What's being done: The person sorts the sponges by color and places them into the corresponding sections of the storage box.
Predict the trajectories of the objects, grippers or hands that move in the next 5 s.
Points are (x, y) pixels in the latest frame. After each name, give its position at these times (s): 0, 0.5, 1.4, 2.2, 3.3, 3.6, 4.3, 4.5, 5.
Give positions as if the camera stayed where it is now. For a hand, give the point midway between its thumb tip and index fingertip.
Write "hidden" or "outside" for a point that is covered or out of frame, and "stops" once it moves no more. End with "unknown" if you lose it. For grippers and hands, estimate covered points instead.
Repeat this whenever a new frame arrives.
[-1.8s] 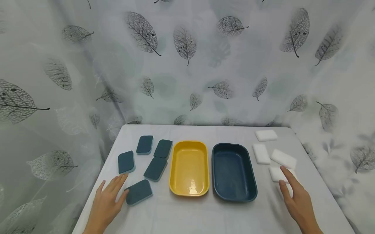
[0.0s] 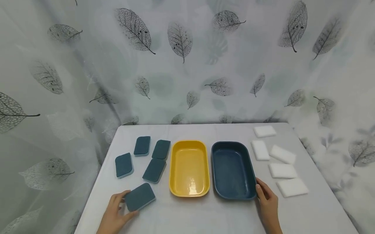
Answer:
dark teal sponge: (140, 197) (153, 189) (203, 184) (227, 181) (235, 187) stops
left hand: (136, 202) (148, 194) (199, 187) (221, 183) (229, 185) (229, 188) (229, 186) (230, 184) (225, 178)

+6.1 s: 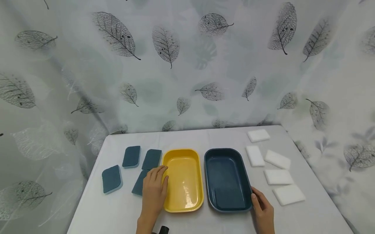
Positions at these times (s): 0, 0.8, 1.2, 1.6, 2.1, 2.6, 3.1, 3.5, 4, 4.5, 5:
dark teal sponge: (139, 183) (139, 183) (148, 182) (148, 181) (148, 179) (153, 174) (169, 170) (179, 166) (196, 165) (211, 167) (217, 168)
left hand: (169, 173) (152, 176) (150, 181) (150, 180) (151, 175) (156, 171) (173, 168) (183, 165) (199, 165) (214, 168) (220, 168)

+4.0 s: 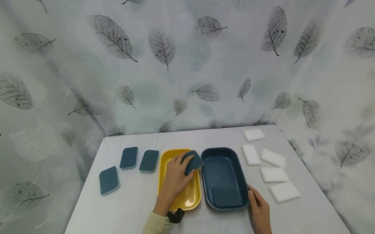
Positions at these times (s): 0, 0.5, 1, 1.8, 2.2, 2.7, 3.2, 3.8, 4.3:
dark teal sponge: (192, 162) (207, 165) (213, 165) (220, 167) (221, 169) (221, 171) (222, 174) (223, 179) (223, 180)
left hand: (195, 164) (210, 166) (216, 166) (225, 169) (225, 171) (225, 174) (226, 179) (227, 184) (225, 185)

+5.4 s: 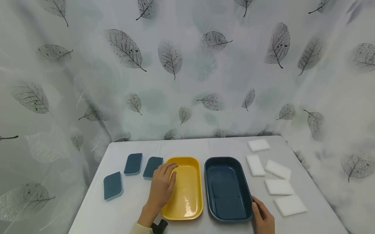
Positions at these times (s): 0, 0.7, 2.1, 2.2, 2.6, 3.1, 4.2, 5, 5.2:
dark teal sponge: (152, 166) (152, 166) (154, 164) (153, 162) (163, 158) (182, 158) (211, 161) (220, 167) (221, 168)
left hand: (178, 170) (160, 173) (154, 169) (154, 167) (162, 163) (180, 163) (208, 165) (218, 170) (219, 170)

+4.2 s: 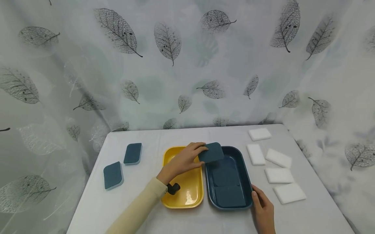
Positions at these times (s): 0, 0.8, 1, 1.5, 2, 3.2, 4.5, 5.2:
dark teal sponge: (211, 153) (221, 158) (221, 159) stops
left hand: (208, 157) (218, 161) (219, 161) (220, 162) (219, 164) (184, 143) (138, 156) (139, 156)

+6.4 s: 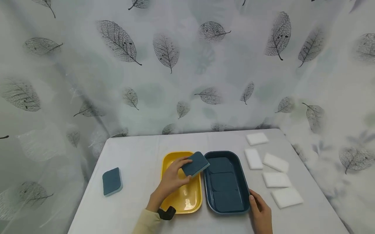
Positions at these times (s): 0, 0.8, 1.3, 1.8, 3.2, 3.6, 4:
dark teal sponge: (195, 164) (222, 165) stops
left hand: (193, 169) (220, 169) (221, 171) (214, 170) (116, 182) (115, 182) (119, 181)

